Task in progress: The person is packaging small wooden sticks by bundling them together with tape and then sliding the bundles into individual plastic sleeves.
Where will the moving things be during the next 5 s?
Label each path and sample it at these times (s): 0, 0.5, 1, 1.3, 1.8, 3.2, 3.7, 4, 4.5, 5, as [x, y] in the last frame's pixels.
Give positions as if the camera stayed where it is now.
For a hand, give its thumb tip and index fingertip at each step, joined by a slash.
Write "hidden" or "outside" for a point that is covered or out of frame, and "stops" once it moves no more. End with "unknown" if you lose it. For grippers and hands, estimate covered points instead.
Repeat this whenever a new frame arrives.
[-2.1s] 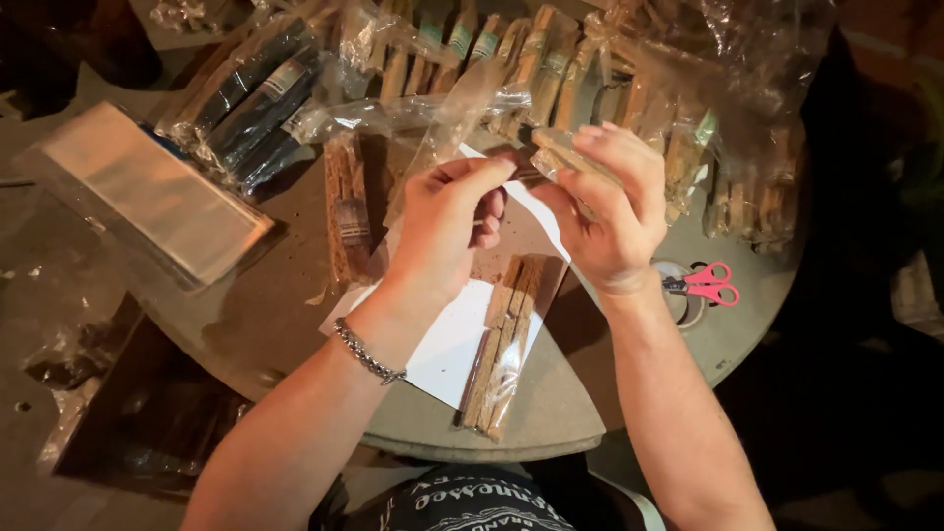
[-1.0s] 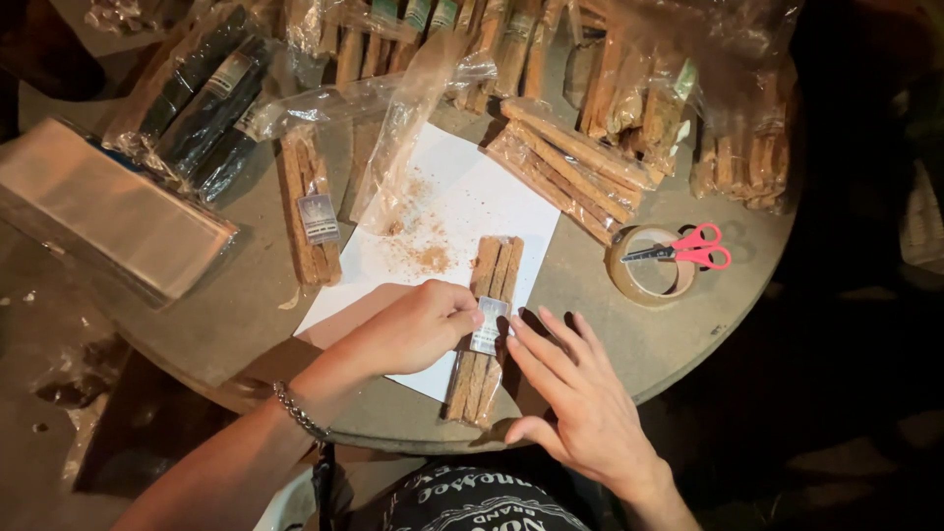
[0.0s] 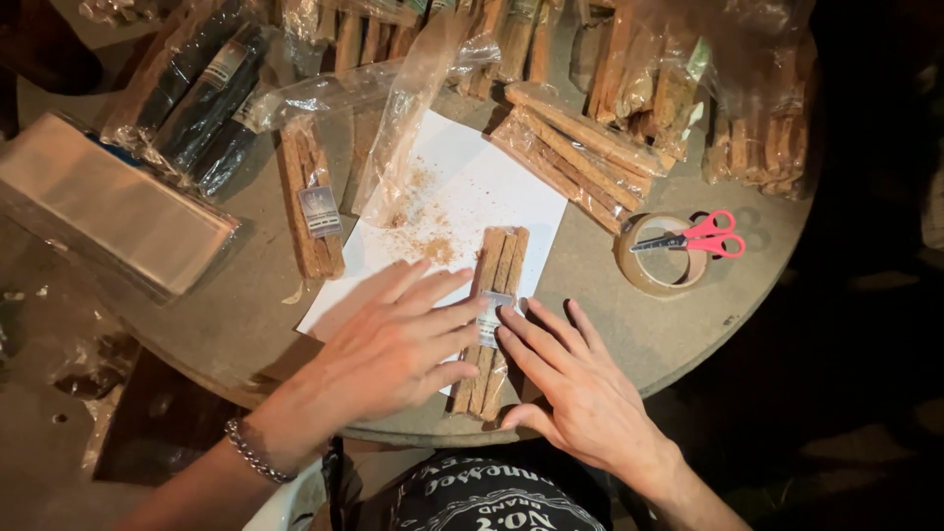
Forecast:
bagged wooden sticks with label: [491, 322] [491, 322] [491, 322] [491, 322] [491, 322] [461, 298] [150, 293] [202, 261] [218, 229] [218, 229]
bagged wooden sticks with grey label: [313, 198] [313, 198] [313, 198] [313, 198] [313, 198] [313, 198] [313, 198] [313, 198] [318, 196] [318, 230]
left hand: [480, 372]/[488, 328] [480, 382]/[485, 336] [492, 436]/[498, 327] [491, 434]/[492, 324] [499, 427]/[492, 314] [460, 293]/[453, 221] [173, 256]/[118, 242] [215, 235]/[180, 229] [328, 171]/[279, 153] [323, 215]/[305, 241]
right hand: [495, 429]/[500, 331] [521, 416]/[492, 345] [533, 407]/[524, 268] [536, 410]/[525, 272] [533, 402]/[535, 262] [672, 385]/[696, 299] [679, 314]/[747, 281] [670, 342]/[666, 338] [671, 336]/[666, 336] [657, 332]/[643, 335]

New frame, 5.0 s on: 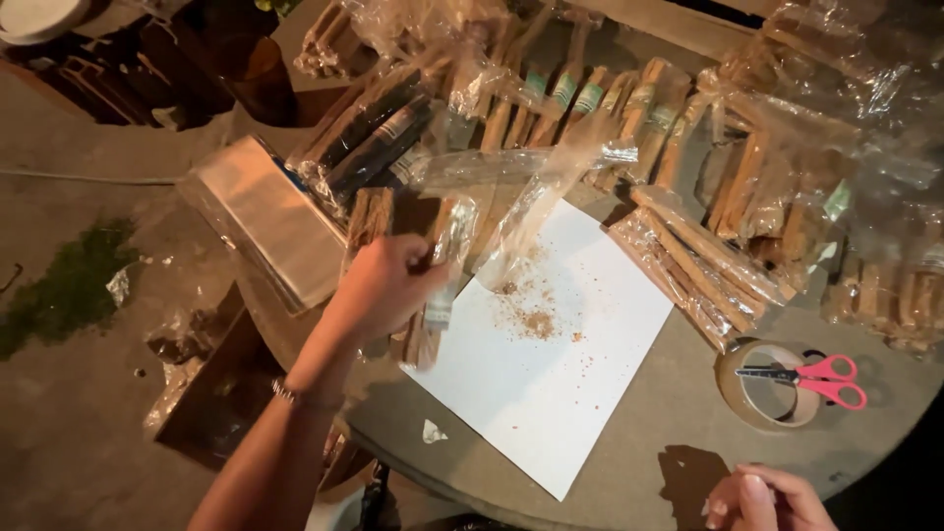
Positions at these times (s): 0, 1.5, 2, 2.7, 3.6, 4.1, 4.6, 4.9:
bagged wooden sticks with label: [364, 251] [364, 251] [364, 251] [344, 280] [373, 287] hidden hidden hidden
bagged wooden sticks with grey label: [438, 283] [532, 350] [521, 347] [363, 275] [388, 290] [523, 321] [535, 347] [499, 352]
bagged wooden sticks with purple label: [671, 282] [671, 282] [671, 282] [671, 282] [714, 271] [622, 334] [578, 343] [542, 347]
pair of bagged wooden stick packs with purple labels: [705, 251] [705, 251] [705, 251] [705, 251] [705, 251] [705, 251] [705, 251] [676, 231]
left hand: [445, 271]/[425, 291] [541, 347]/[537, 316] [529, 335]/[523, 305] [377, 254]/[372, 234] [404, 290]/[400, 285] [528, 308]/[533, 313] [541, 324]/[553, 308] [501, 323]/[509, 293]
right hand: [755, 472]/[736, 469] [529, 425]/[546, 350] [553, 436]/[572, 354] [725, 450]/[744, 406] [725, 273]/[699, 256] [636, 353]/[612, 308] [628, 323]/[609, 279] [695, 288]/[689, 203]

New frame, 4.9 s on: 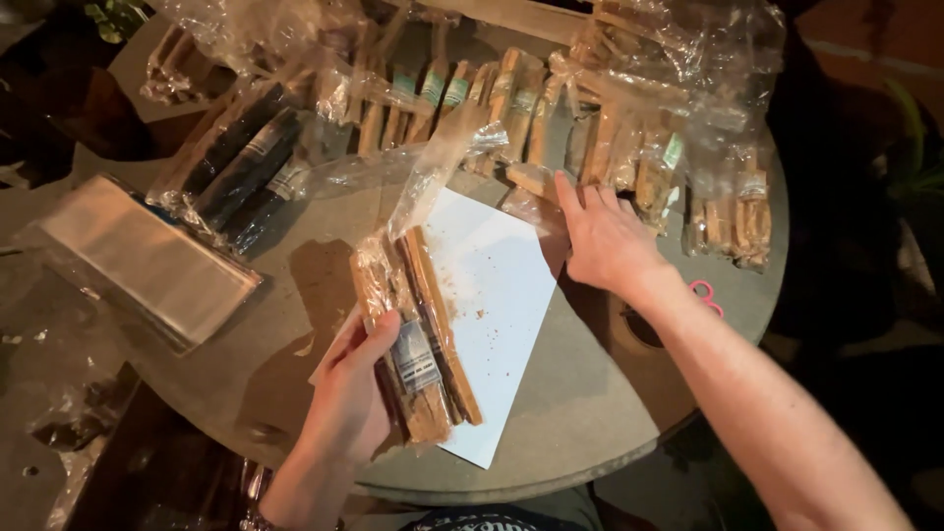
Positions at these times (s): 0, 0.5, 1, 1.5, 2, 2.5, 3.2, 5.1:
bagged wooden sticks with grey label: [401, 342] [412, 350] [410, 390] [397, 420] [376, 448] [393, 483] [158, 511] hidden
bagged wooden sticks with purple label: [440, 327] [454, 324] [468, 364] [473, 387] [437, 429] hidden hidden hidden
pair of bagged wooden stick packs with purple labels: [553, 199] [582, 191] [492, 378] [493, 415] [457, 442] [417, 476] [149, 499] hidden
left hand: [394, 313]/[402, 284] [411, 326]/[423, 306] [408, 370]/[424, 349] [387, 398]/[383, 396] [401, 434]/[393, 402] [380, 465]/[313, 398] [221, 483]/[231, 443] [239, 500]/[231, 488]
right hand: [579, 248]/[560, 173] [573, 215]/[566, 208] [567, 334]/[476, 342] [590, 372]/[486, 373] [510, 408]/[441, 420] [428, 448]/[404, 439] outside/[181, 436] unknown

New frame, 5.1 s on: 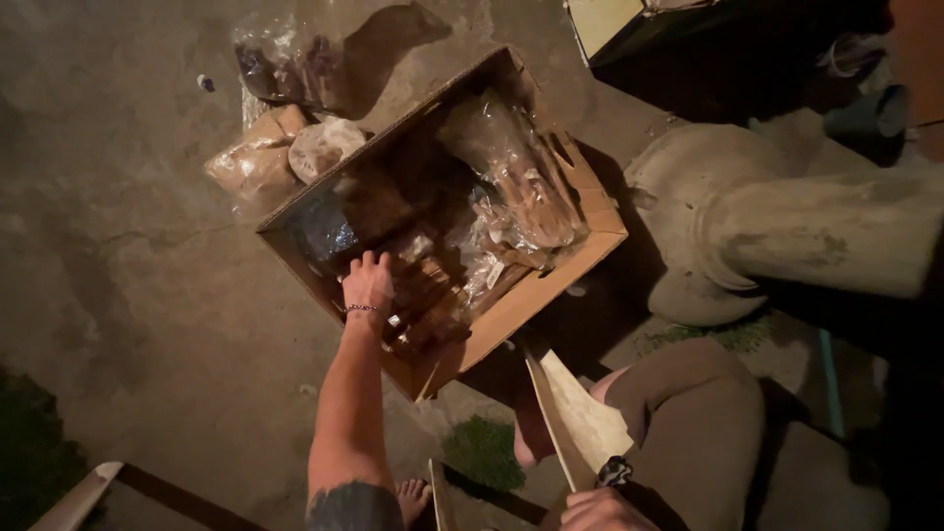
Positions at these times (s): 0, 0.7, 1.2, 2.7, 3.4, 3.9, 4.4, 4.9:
left hand: [386, 278]/[383, 260] [448, 264]/[443, 251] [563, 341]/[558, 312] outside outside unknown

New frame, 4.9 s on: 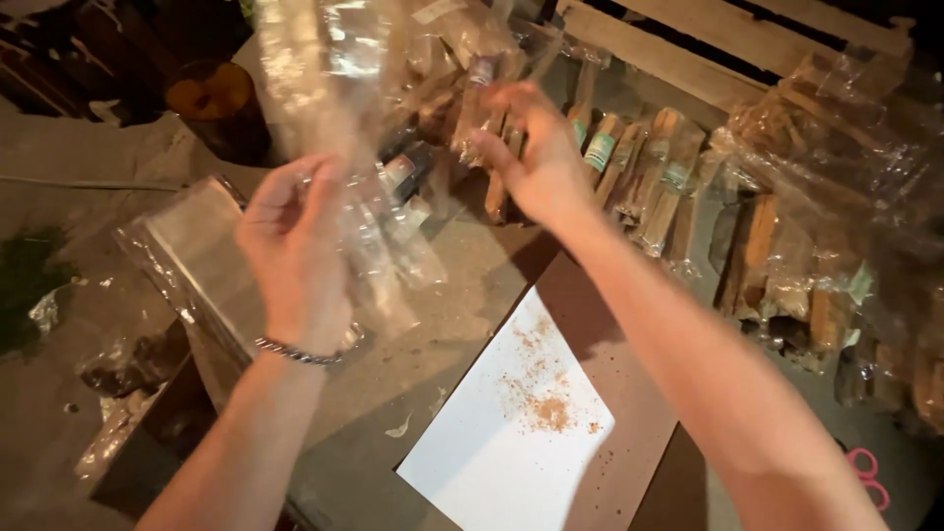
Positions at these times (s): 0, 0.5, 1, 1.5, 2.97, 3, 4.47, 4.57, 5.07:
dusty empty plastic sleeve: [327, 148] [257, 195] [421, 196] [463, 139] hidden hidden hidden hidden hidden
clear empty plastic sleeve: [366, 192] [294, 239] [418, 236] [472, 170] hidden hidden hidden hidden hidden
slim bag of black sticks: [406, 221] [433, 219] stops
crumpled plastic bag with white sticker: [435, 41] [435, 41] [409, 32] [426, 40] [460, 62] [464, 61] [484, 84] stops
large clear plastic bag: [841, 170] [841, 170] [841, 170] [841, 170] [841, 170] [841, 170] [731, 191] [694, 171] [655, 189]
left hand: [342, 165]/[338, 160] [266, 201]/[258, 198] [415, 186]/[415, 167] [448, 123]/[466, 83] [467, 138]/[474, 114] [464, 151]/[478, 119] [821, 206]/[810, 211] [764, 194]/[742, 206] [642, 172]/[643, 225]
right hand: [467, 135]/[483, 134] [532, 104]/[518, 78] [487, 78]/[470, 54] [492, 82]/[453, 46] [567, 173]/[545, 166] [579, 182]/[554, 175] outside outside [918, 272]/[877, 283]

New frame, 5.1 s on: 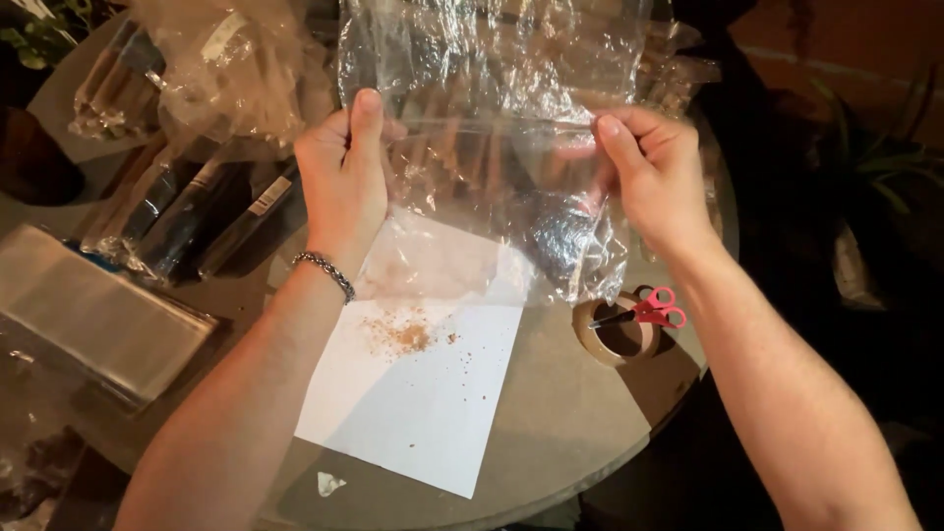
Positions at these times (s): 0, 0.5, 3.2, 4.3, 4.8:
crumpled plastic bag with white sticker: [236, 71] [236, 71] [253, 46] hidden hidden
large clear plastic bag: [490, 140] [485, 289] [421, 18] stops
left hand: [370, 95]/[406, 144] [362, 212]/[381, 223] [362, 105]/outside unknown
right hand: [599, 121]/[581, 139] [592, 215]/[566, 225] unknown

